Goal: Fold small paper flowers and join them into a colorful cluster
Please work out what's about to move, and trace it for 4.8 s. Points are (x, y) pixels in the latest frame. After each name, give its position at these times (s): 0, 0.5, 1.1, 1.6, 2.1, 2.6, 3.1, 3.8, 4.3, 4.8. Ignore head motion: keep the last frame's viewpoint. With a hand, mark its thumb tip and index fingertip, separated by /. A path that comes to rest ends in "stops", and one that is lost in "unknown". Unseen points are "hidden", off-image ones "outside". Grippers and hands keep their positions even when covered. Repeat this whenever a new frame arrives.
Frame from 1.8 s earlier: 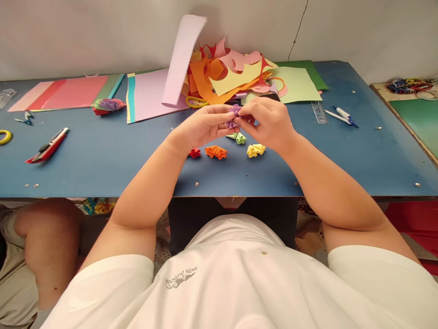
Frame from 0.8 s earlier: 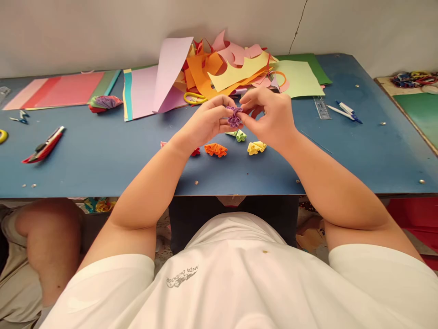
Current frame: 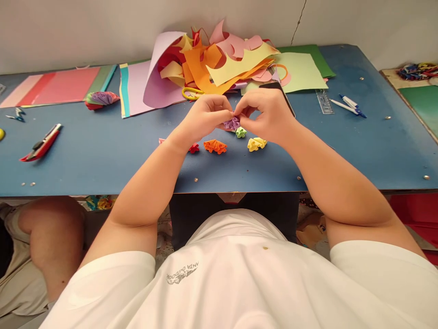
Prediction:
purple paper flower cluster: (232, 123) (233, 124) (235, 120) (236, 116) (235, 120) (235, 117) (234, 117) (229, 128) stops
left hand: (237, 118)/(228, 118) (239, 117)/(228, 117) (241, 112)/(228, 118) (238, 116)/(228, 111) (234, 110)/(227, 118) (237, 108)/(229, 113) (239, 107)/(228, 110) (238, 119)/(230, 122) (235, 124)/(232, 124) (235, 120)/(231, 123)
right hand: (230, 119)/(231, 121) (226, 117)/(235, 114) (228, 112)/(229, 105) (226, 107)/(230, 102) (224, 113)/(230, 111) (225, 109)/(230, 111) (224, 110)/(237, 107) (226, 124)/(234, 126) (226, 125)/(229, 127) (226, 124)/(228, 127)

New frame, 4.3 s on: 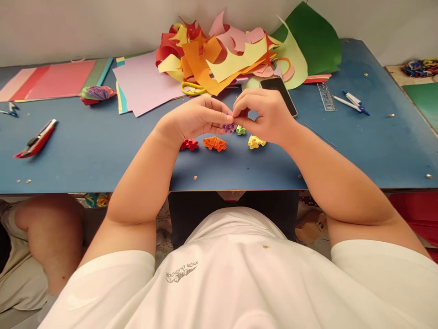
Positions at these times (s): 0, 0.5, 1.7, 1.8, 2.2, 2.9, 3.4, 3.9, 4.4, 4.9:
purple paper flower cluster: (229, 127) (229, 124) (234, 106) (236, 105) (232, 102) stops
yellow folded paper flower: (253, 143) (253, 143) (253, 143) (253, 143) (253, 143) (253, 143) (245, 140) (244, 142) (243, 143) (238, 134)
left hand: (236, 120)/(232, 121) (236, 116)/(231, 119) (237, 97)/(231, 103) (236, 95)/(232, 103) (234, 97)/(229, 101) (228, 102)/(226, 98) (229, 101)/(226, 100) (235, 101)/(229, 102) stops
right hand: (226, 121)/(229, 123) (226, 121)/(228, 123) (224, 120)/(231, 99) (226, 116)/(231, 101) (233, 103)/(226, 98) (255, 138)/(249, 139) (252, 135)/(243, 140) (244, 135)/(240, 140) (247, 144)/(244, 146) (242, 131)/(233, 135)

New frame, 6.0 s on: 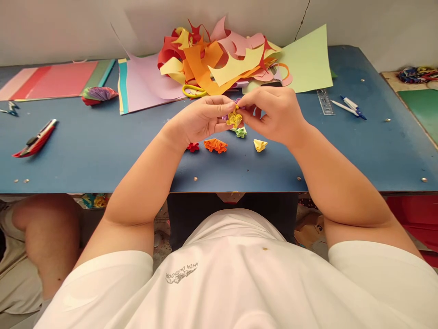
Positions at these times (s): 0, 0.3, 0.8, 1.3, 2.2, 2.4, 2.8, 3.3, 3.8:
purple paper flower cluster: (231, 111) (230, 112) (228, 108) (226, 110) (226, 118) (226, 119) (231, 129) stops
yellow folded paper flower: (235, 119) (235, 120) (233, 114) (235, 114) (235, 120) (236, 120) (238, 127) stops
left hand: (237, 103)/(232, 110) (237, 106)/(230, 109) (235, 100)/(230, 102) (235, 99)/(229, 104) (237, 107)/(230, 108) (235, 108)/(231, 110) (237, 121)/(232, 119) (232, 123)/(230, 115) (233, 120)/(233, 121)
right hand: (237, 110)/(230, 112) (238, 111)/(235, 117) (234, 110)/(236, 110) (241, 109)/(230, 114) (240, 112)/(231, 119) (233, 113)/(232, 116) (236, 113)/(230, 116) (228, 114)/(231, 116) (231, 118)/(232, 120)

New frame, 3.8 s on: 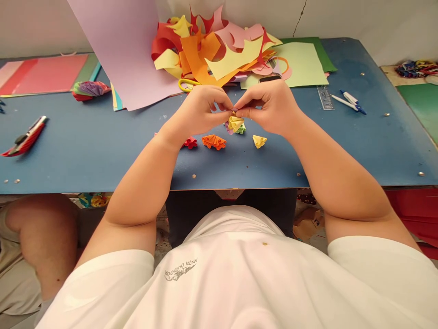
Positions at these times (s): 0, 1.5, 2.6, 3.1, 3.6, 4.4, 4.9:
purple paper flower cluster: (228, 127) (222, 127) (222, 115) (222, 113) (222, 106) (222, 120) (220, 114)
yellow folded paper flower: (235, 123) (230, 123) (234, 113) (234, 113) (233, 105) (234, 118) (231, 115)
left hand: (232, 115)/(232, 117) (228, 117)/(223, 120) (249, 96)/(224, 103) (248, 101)/(226, 105) (243, 86)/(226, 98) (243, 105)/(229, 107) (239, 101)/(231, 106)
right hand: (230, 113)/(230, 115) (227, 115)/(223, 114) (231, 98)/(228, 105) (244, 98)/(229, 102) (247, 98)/(240, 106) (234, 102)/(228, 108) (233, 104)/(229, 110)

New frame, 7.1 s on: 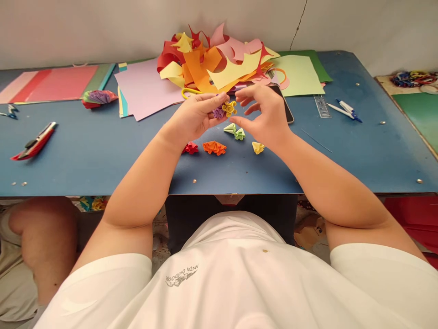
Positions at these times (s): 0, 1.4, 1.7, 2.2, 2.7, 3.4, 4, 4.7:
purple paper flower cluster: (219, 112) (226, 118) (228, 119) (227, 115) (229, 117) (227, 118) (227, 124) (227, 125)
yellow folded paper flower: (229, 108) (232, 105) (233, 104) (233, 104) (230, 103) (230, 105) (229, 109) (223, 117)
left hand: (229, 93)/(230, 97) (234, 105)/(225, 109) (238, 99)/(227, 111) (229, 96)/(230, 105) (229, 111)/(229, 100) (232, 111)/(228, 106) (238, 116)/(226, 110) (234, 116)/(225, 113)
right hand: (223, 120)/(228, 99) (231, 117)/(227, 111) (233, 117)/(228, 111) (236, 112)/(231, 112) (234, 113)/(223, 109) (234, 112)/(229, 114) (232, 113)/(227, 111) (235, 115)/(226, 118)

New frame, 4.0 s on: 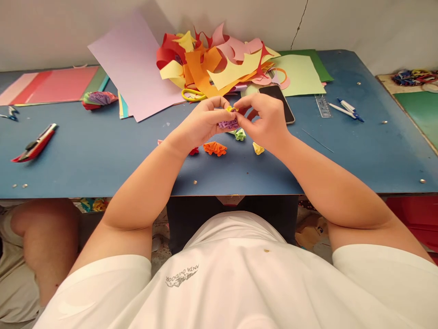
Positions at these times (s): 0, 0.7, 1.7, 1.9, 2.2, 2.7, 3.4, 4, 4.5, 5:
yellow folded paper flower: (229, 110) (224, 118) (224, 123) (225, 123) (225, 127) (226, 129) (226, 124) (227, 119) (226, 122) (227, 109)
left hand: (238, 116)/(226, 111) (235, 116)/(226, 113) (235, 119)/(227, 116) (235, 118)/(227, 118) (235, 121)/(227, 122) (233, 122)/(226, 125) (234, 122)/(228, 124) (240, 106)/(230, 111) (243, 111)/(234, 117) (241, 109)/(234, 114)
right hand: (232, 113)/(228, 111) (235, 115)/(226, 118) (232, 118)/(230, 122) (228, 117)/(231, 118) (223, 118)/(230, 114) (229, 118)/(224, 119) (231, 117)/(223, 118) (229, 106)/(234, 106) (230, 115)/(233, 121) (233, 114)/(229, 119)

